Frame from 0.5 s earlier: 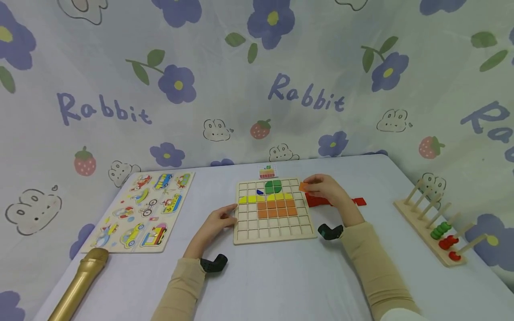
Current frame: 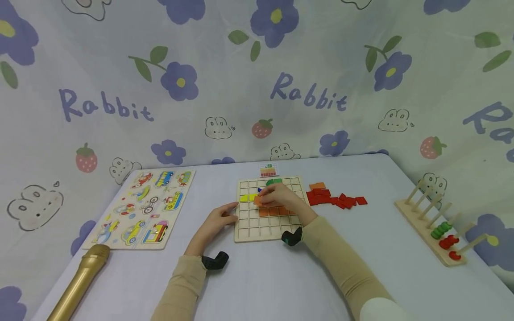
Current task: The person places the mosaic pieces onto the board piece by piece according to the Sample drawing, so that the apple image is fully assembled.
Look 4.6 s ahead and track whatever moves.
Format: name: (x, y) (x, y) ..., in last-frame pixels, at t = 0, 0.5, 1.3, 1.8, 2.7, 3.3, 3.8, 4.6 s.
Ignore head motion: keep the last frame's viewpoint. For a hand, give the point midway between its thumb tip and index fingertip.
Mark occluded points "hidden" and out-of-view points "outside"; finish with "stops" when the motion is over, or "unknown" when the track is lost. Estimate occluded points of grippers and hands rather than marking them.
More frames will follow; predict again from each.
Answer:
orange square tile: (320, 185) (320, 185) (320, 185) (320, 185) (309, 178) (257, 195) (253, 213) (253, 213)
right hand: (254, 199) (248, 203) (287, 183) (315, 181) (306, 176) (254, 193) (249, 212) (268, 194)

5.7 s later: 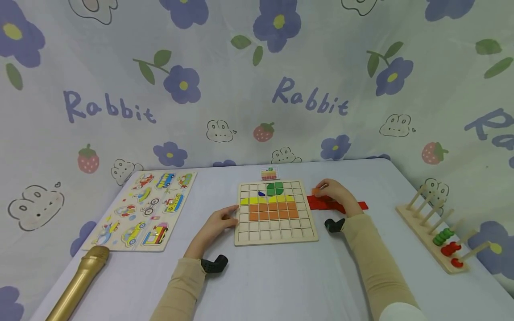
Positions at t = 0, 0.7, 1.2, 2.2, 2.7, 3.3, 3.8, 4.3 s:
orange square tile: (316, 191) (287, 187) (248, 206) (244, 208) stops
orange square tile: hidden hidden hidden hidden hidden (319, 200) (320, 197) (294, 192)
right hand: (313, 192) (284, 186) (244, 204) (267, 193) (310, 193) (315, 201) (315, 198) (287, 190)

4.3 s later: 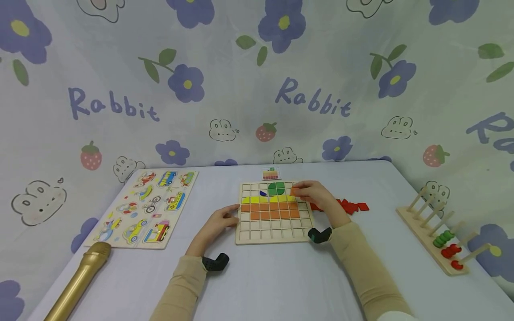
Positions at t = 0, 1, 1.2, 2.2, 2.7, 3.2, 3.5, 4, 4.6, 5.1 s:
orange square tile: (296, 192) (245, 216) stops
red square tile: hidden hidden hidden hidden (353, 203) (340, 197) (309, 196) (269, 206) (245, 224) (245, 225)
right hand: (289, 190) (240, 215) (240, 216) (320, 197) (347, 207) (335, 199) (306, 197) (265, 205) (239, 224) (240, 225)

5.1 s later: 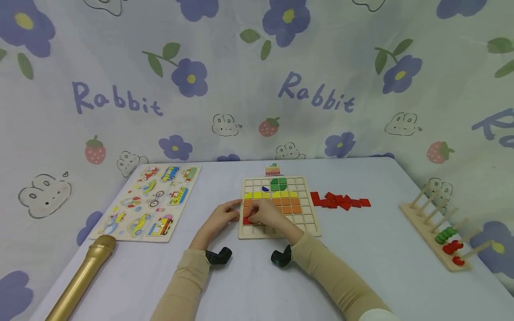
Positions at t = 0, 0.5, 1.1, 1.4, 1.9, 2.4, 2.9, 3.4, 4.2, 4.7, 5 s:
red square tile: hidden hidden (346, 197) (347, 194) (316, 188) (277, 203) (258, 220) stops
right hand: (243, 220) (300, 192) (336, 196) (337, 199) (314, 189) (273, 201) (254, 219) (258, 216) (359, 196) (365, 204) (365, 203)

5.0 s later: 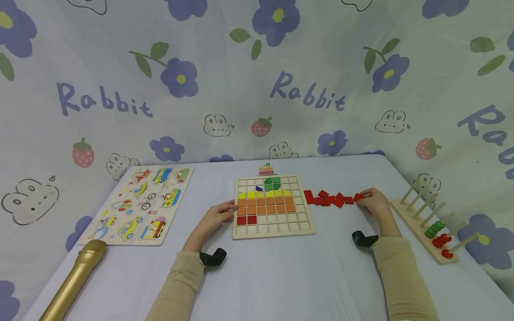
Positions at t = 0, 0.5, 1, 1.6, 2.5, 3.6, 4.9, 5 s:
red square tile: (358, 196) (330, 188) (271, 205) (262, 218) stops
red square tile: (349, 200) (349, 200) (349, 200) (349, 200) hidden (350, 195) (281, 209) (276, 213)
right hand: (357, 200) (328, 187) (268, 203) (258, 217) (312, 189) (349, 196) (278, 207) (273, 211)

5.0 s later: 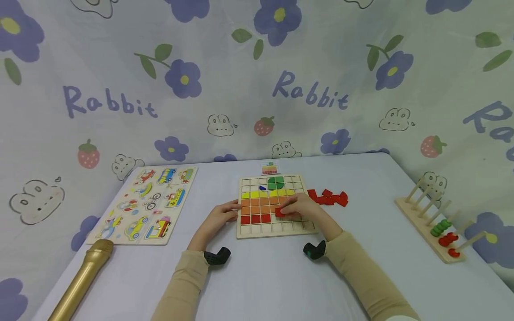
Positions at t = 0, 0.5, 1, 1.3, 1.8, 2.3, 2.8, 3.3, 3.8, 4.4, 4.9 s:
red square tile: (312, 192) (312, 192) (312, 192) (312, 192) (313, 193) (303, 194) (287, 214) stops
red square tile: (314, 200) (314, 200) (314, 200) (314, 200) (314, 200) (314, 200) (314, 200) (314, 200) (314, 200) (310, 198) (296, 216)
right hand: (276, 211) (272, 218) (306, 192) (311, 192) (311, 194) (302, 192) (284, 212) (287, 212) (318, 198) (307, 200) (292, 214)

